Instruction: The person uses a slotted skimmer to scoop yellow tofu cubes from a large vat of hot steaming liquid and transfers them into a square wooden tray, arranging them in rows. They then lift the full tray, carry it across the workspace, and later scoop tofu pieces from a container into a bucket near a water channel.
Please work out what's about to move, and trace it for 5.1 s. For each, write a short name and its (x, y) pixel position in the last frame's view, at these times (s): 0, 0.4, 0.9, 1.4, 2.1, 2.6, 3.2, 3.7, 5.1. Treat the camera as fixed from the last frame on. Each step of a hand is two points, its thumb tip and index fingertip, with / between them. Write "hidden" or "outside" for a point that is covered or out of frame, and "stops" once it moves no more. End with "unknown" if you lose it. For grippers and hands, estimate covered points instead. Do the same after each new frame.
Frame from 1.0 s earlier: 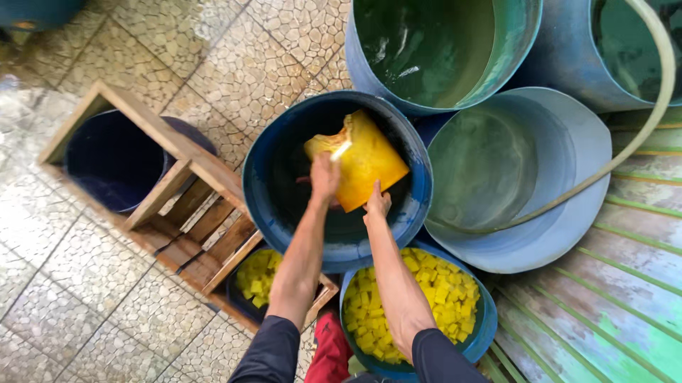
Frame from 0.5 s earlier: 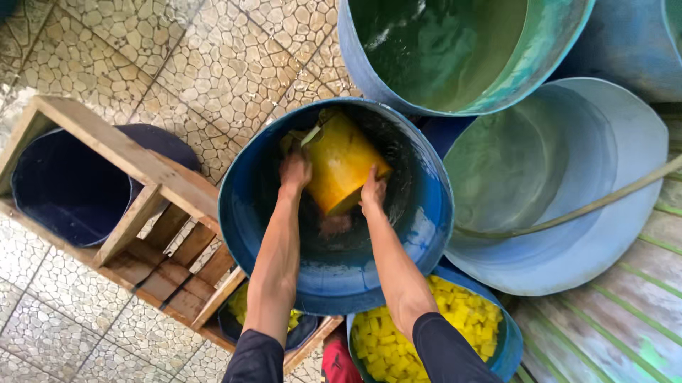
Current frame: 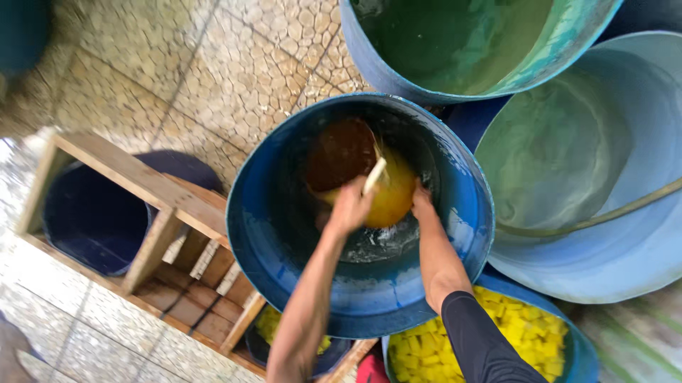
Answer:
yellow plastic bucket with white handle: (362, 176) (355, 236) outside outside outside outside outside outside (339, 204)
left hand: (375, 186)/(370, 186) (375, 294)/(368, 282) outside outside outside outside outside outside (309, 184)/(314, 180)
right hand: (419, 165)/(409, 177) (431, 213)/(410, 213) (383, 313)/(381, 293) outside outside outside outside outside (361, 218)/(367, 212)

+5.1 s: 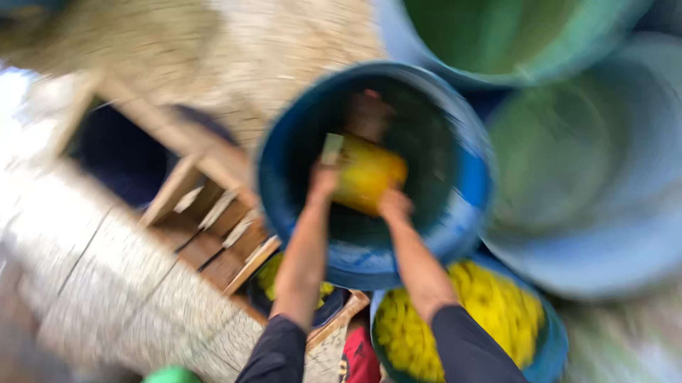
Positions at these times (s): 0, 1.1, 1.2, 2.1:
yellow plastic bucket with white handle: (364, 173) (380, 307) outside outside
left hand: (342, 149)/(346, 146) (458, 372)/(436, 341) outside outside
right hand: (382, 191)/(387, 187) (471, 352)/(467, 350) (472, 382)/(465, 378) outside

